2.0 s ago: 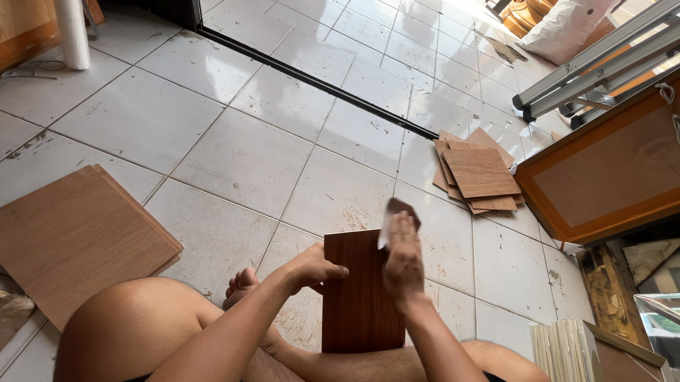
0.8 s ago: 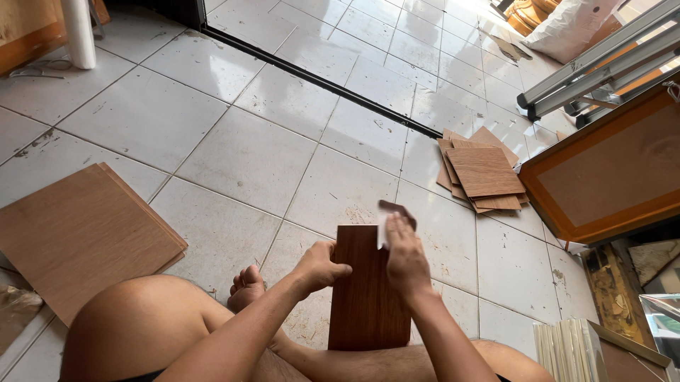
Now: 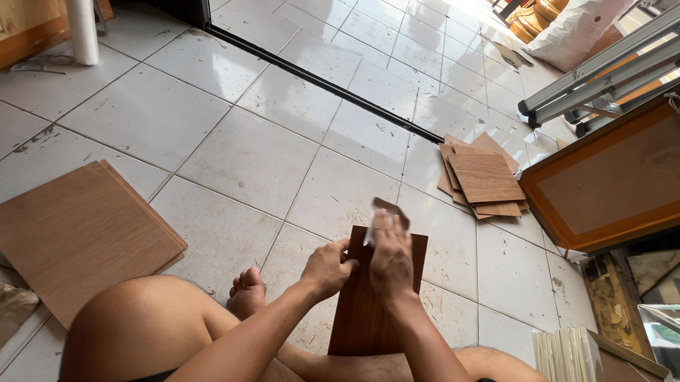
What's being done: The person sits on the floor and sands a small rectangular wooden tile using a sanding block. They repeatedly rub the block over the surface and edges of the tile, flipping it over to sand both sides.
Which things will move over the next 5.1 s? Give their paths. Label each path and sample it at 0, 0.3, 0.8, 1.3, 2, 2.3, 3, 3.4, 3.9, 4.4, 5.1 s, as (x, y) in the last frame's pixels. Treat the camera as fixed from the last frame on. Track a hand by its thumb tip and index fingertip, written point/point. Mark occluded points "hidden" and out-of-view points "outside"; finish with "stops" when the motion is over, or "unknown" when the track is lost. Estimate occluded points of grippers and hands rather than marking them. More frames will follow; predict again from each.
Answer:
small rectangular wooden tile: (374, 293) (379, 292) (373, 283) (346, 212) (343, 216) (340, 216) (339, 214) (339, 210) (338, 209) stops
folded brown and white sandpaper: (387, 219) (403, 219) (411, 218) (394, 185) (410, 199) (357, 194) (398, 184) (375, 177) (359, 181) (334, 173) (399, 178)
left hand: (358, 269)/(360, 263) (361, 270)/(363, 263) (363, 257)/(366, 251) (352, 213)/(333, 216) (361, 212)/(328, 219) (363, 210)/(337, 219) (366, 209)/(335, 218) (357, 203)/(328, 212) (362, 207)/(327, 217) (343, 199)/(321, 212) (354, 200)/(324, 213)
right hand: (381, 245)/(380, 216) (401, 239)/(398, 215) (420, 243)/(412, 218) (408, 213)/(391, 183) (420, 221)/(397, 205) (369, 210)/(346, 197) (399, 207)/(382, 187) (386, 206)/(367, 176) (374, 211)/(347, 179) (348, 200)/(321, 168) (407, 205)/(391, 175)

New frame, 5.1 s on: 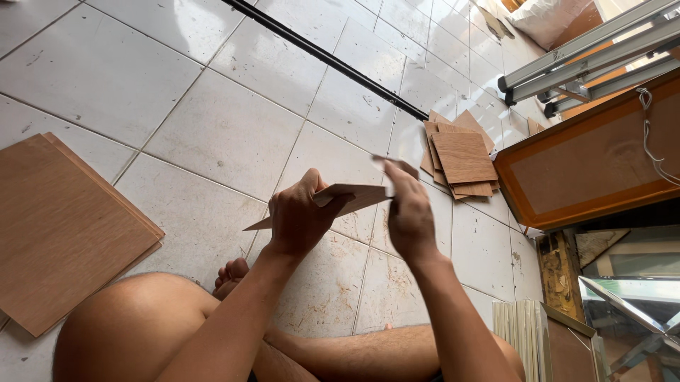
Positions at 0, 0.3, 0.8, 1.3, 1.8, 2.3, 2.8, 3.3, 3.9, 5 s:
small rectangular wooden tile: (331, 202) (334, 209) (337, 215) (318, 203) (316, 205) (316, 208) (324, 208) (325, 211) (332, 212) (331, 211)
folded brown and white sandpaper: (395, 173) (364, 177) (442, 194) (380, 223) (377, 245) (354, 251) (353, 244) (351, 248) (361, 235) (361, 240)
left hand: (352, 197)/(319, 209) (356, 206)/(330, 216) (358, 219)/(331, 220) (330, 218)/(324, 222) (314, 233)/(326, 238) (324, 232)/(326, 239) (327, 233)/(327, 240) (324, 239)/(326, 242) (334, 234)/(331, 239) (335, 235)/(331, 239)
right hand: (402, 200)/(388, 169) (364, 206)/(351, 169) (447, 230)/(443, 197) (382, 242)/(373, 225) (376, 273)/(367, 243) (346, 281)/(343, 249) (347, 277)/(337, 242) (345, 279)/(340, 243) (355, 273)/(346, 235) (350, 273)/(344, 239)

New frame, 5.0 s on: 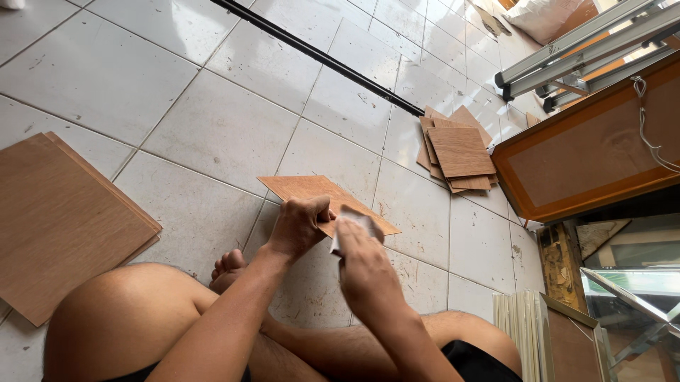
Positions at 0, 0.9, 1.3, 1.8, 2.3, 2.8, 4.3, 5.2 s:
small rectangular wooden tile: (327, 201) (325, 201) (325, 201) (325, 198) (330, 200) (335, 198) (330, 261) (324, 255)
folded brown and white sandpaper: (356, 227) (374, 230) (394, 225) (408, 224) (379, 209) (388, 206) (318, 196) (344, 207)
left hand: (332, 225)/(328, 228) (336, 224)/(331, 226) (333, 224)/(330, 225) (325, 217)/(324, 215) (332, 217)/(326, 215) (335, 215)/(324, 212) (323, 241)/(325, 212) (312, 239)/(307, 223)
right hand: (346, 259)/(340, 227) (365, 257)/(358, 232) (381, 252)/(377, 224) (400, 237)/(392, 218) (363, 232)/(354, 211) (374, 231)/(360, 209) (314, 228)/(310, 195) (340, 231)/(339, 210)

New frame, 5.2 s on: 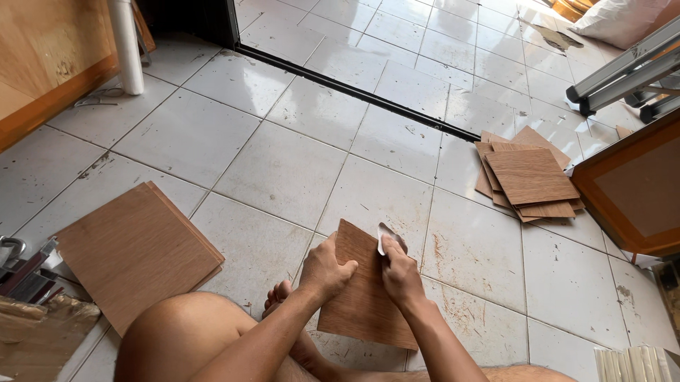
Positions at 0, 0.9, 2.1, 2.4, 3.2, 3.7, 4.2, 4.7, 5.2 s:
small rectangular wooden tile: (368, 289) (365, 281) (379, 280) (392, 283) (390, 291) (398, 294) stops
folded brown and white sandpaper: (390, 239) (384, 237) (430, 241) (365, 212) (444, 257) (453, 244) (459, 247) (447, 244) (450, 248)
left hand: (355, 271)/(350, 255) (349, 262)/(344, 251) (371, 261)/(365, 247) (365, 259)/(360, 260) (374, 276)/(367, 255) (390, 279)/(376, 261) (391, 282)/(377, 266) stops
right hand: (387, 264)/(385, 241) (383, 264)/(380, 237) (421, 268)/(423, 237) (356, 247)/(351, 207) (451, 289)/(438, 251) (451, 274)/(451, 246) (455, 271)/(459, 247) (448, 271)/(448, 247) (452, 272)/(449, 248)

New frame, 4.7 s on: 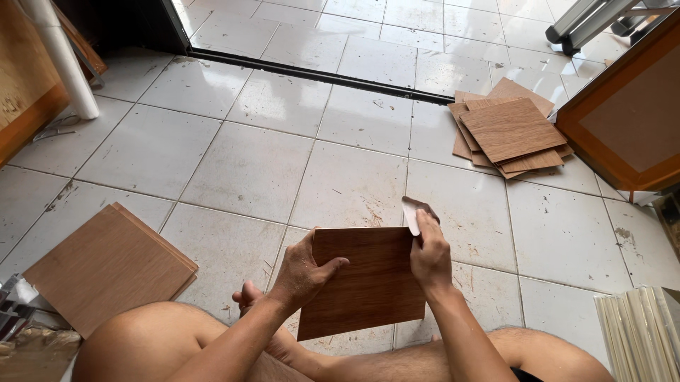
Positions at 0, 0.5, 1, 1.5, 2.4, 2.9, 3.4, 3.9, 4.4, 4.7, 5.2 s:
folded brown and white sandpaper: (418, 215) (420, 219) (409, 221) (402, 228) (392, 233) (375, 232) (369, 233) (368, 228) (397, 225) (403, 223) (413, 226)
left hand: (352, 265)/(336, 252) (348, 263)/(333, 250) (343, 263)/(328, 251) (339, 262)/(325, 250) (336, 259)/(327, 248) (337, 259)/(327, 250) (335, 262)/(323, 256) (339, 265)/(327, 256) (336, 260)/(324, 252) stops
right hand: (421, 242)/(420, 218) (423, 243)/(419, 219) (414, 245)/(403, 218) (404, 249)/(393, 226) (397, 261)/(390, 235) (387, 259)/(367, 232) (373, 260)/(357, 232) (363, 261)/(355, 227) (401, 254)/(387, 225) (408, 247)/(395, 225) (414, 252)/(408, 225)

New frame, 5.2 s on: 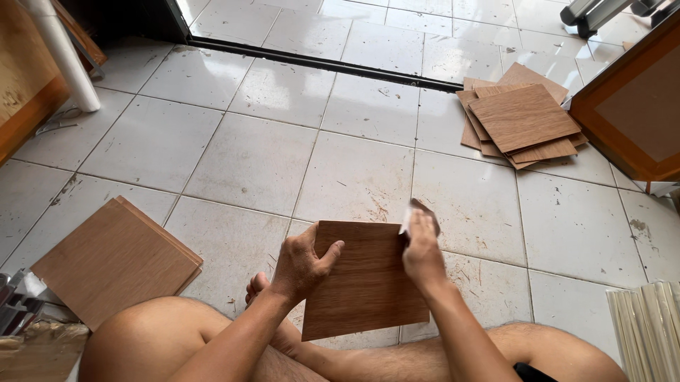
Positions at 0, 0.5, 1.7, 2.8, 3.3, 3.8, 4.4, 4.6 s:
small rectangular wooden tile: (367, 277) (365, 276) (365, 275) (352, 234) (346, 238) (346, 237) (353, 228) (352, 230)
folded brown and white sandpaper: (419, 219) (426, 218) (358, 225) (411, 195) (394, 194) (371, 197) (329, 200) (432, 185)
left hand: (341, 251)/(330, 248) (344, 255)/(328, 247) (342, 251)/(325, 244) (340, 227)/(330, 228) (340, 233)/(328, 233) (345, 234)/(335, 235) (332, 235)/(326, 234) (342, 232)/(331, 231)
right hand: (420, 245)/(414, 217) (424, 243)/(422, 217) (363, 259)/(351, 223) (415, 218)/(400, 201) (396, 219)/(382, 198) (368, 229)/(351, 203) (334, 237)/(312, 197) (422, 211)/(418, 181)

